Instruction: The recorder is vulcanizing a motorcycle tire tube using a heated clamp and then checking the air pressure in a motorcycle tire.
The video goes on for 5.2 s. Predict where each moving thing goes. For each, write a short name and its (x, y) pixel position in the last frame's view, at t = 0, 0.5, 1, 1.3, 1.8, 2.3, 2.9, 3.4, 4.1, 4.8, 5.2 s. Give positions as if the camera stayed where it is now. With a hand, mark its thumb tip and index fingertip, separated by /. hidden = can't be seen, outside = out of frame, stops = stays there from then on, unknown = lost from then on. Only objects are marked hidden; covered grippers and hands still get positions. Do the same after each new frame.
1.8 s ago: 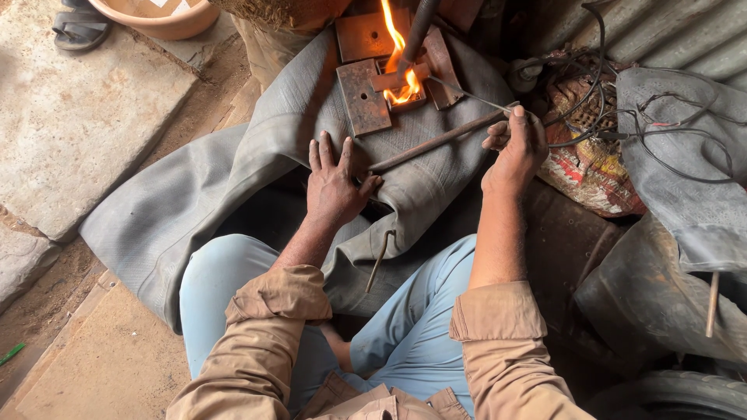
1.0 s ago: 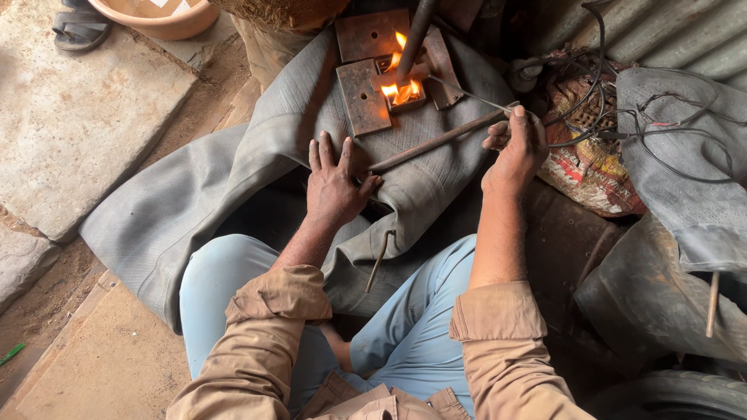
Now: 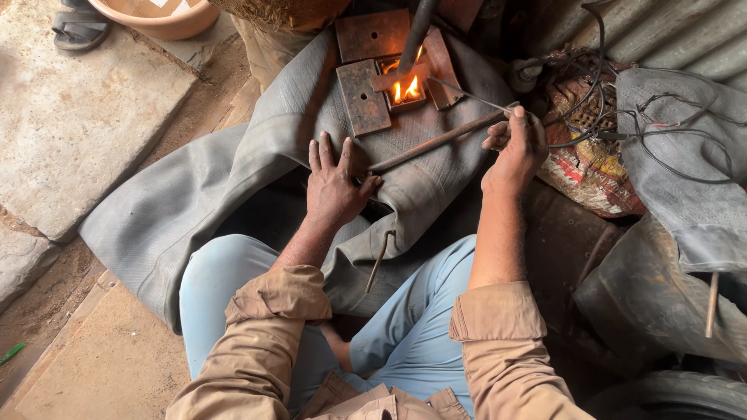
thin metal poker rod: (476, 98) (476, 98) (476, 98) (475, 98) (475, 98) (475, 98) (481, 94) (489, 97) (467, 98) (439, 106) (440, 106)
right hand: (522, 107)/(510, 111) (523, 106)/(510, 111) (522, 107)/(509, 112) (523, 106)/(509, 111) (523, 106)/(508, 111) (523, 105)/(508, 111) (523, 103)/(514, 103) (519, 99)/(510, 104) (495, 104)/(485, 106) (456, 110)/(454, 109) (456, 111)/(455, 111)

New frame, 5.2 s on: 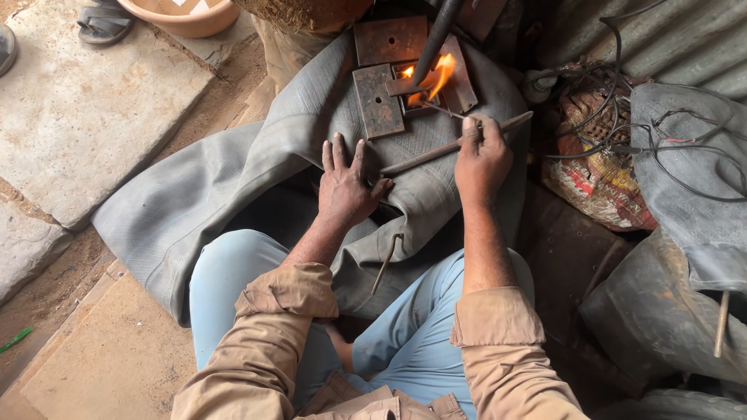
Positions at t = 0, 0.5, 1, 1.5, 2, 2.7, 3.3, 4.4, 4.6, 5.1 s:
right hand: (466, 119)/(466, 119) (459, 120)/(459, 118) (461, 118)/(461, 118) (447, 122)/(452, 117) (449, 123)/(453, 118) (457, 120)/(460, 118) (452, 123)/(455, 120) (455, 123)/(458, 120) stops

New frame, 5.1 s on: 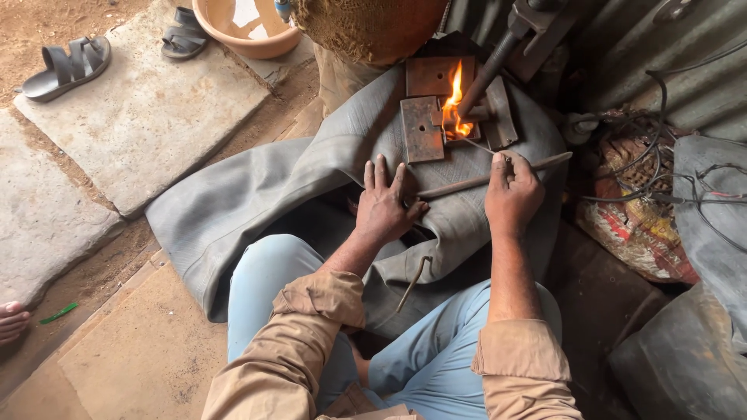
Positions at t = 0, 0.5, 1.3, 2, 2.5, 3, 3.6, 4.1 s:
thin metal poker rod: (482, 147) (492, 149) (500, 147) (505, 144) (491, 150) (490, 156) stops
right hand: (498, 155)/(501, 153) (515, 155)/(516, 158) (522, 155)/(520, 156) (525, 153)/(523, 156) (516, 160)/(512, 163) (508, 169)/(505, 176) (502, 175)/(501, 176) (508, 170)/(503, 178)

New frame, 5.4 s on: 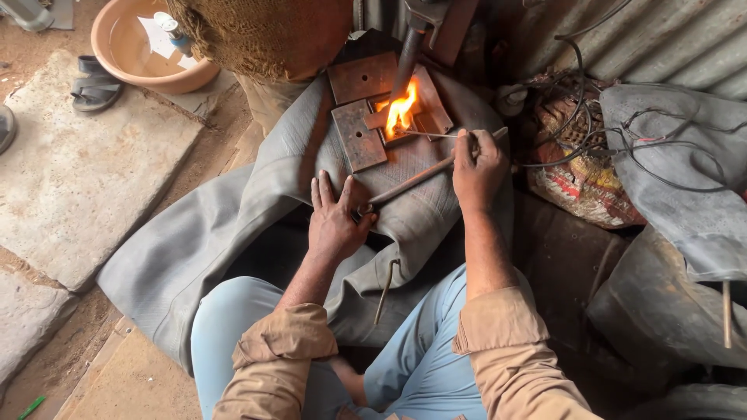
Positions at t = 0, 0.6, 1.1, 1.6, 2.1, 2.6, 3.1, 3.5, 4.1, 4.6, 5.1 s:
thin metal poker rod: (433, 134) (420, 136) (418, 136) (430, 133) (436, 132) (429, 135) (429, 133) (431, 133) (428, 132) (423, 133) (429, 130)
right hand: (463, 131)/(459, 140) (437, 135)/(440, 147) (436, 136)/(438, 143) (443, 133)/(444, 140) (455, 131)/(455, 138) (450, 134)/(451, 141) stops

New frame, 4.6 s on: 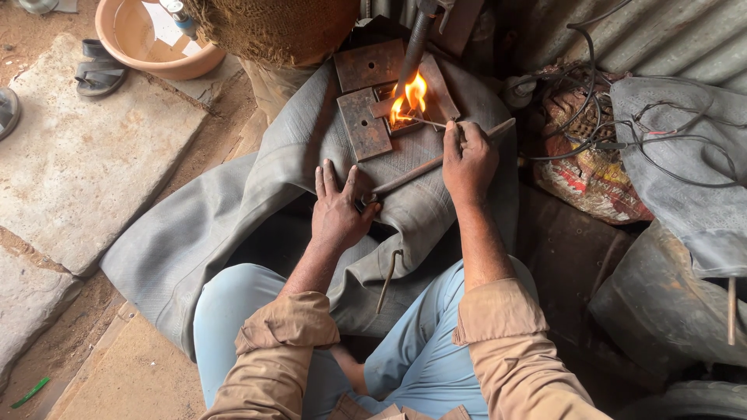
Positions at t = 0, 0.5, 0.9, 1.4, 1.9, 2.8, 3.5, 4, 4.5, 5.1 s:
right hand: (451, 123)/(452, 130) (455, 122)/(456, 129) (460, 118)/(461, 128) (471, 124)/(466, 127) (472, 122)/(466, 128) (458, 121)/(457, 126) (460, 123)/(460, 129) (449, 123)/(449, 129) (444, 127)/(446, 124) (455, 126)/(453, 124)

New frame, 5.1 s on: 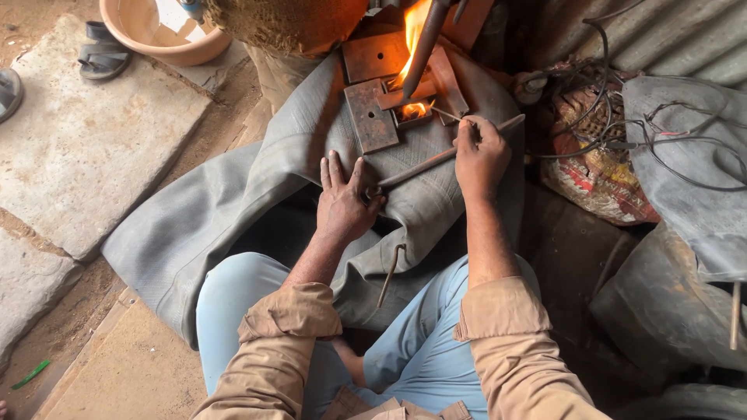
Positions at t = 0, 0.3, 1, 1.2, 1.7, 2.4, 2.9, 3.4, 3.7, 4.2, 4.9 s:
thin metal poker rod: (448, 114) (447, 112) (444, 117) (444, 116) (444, 114) (442, 111) (444, 115) (437, 114) (433, 115) (434, 121) (452, 116)

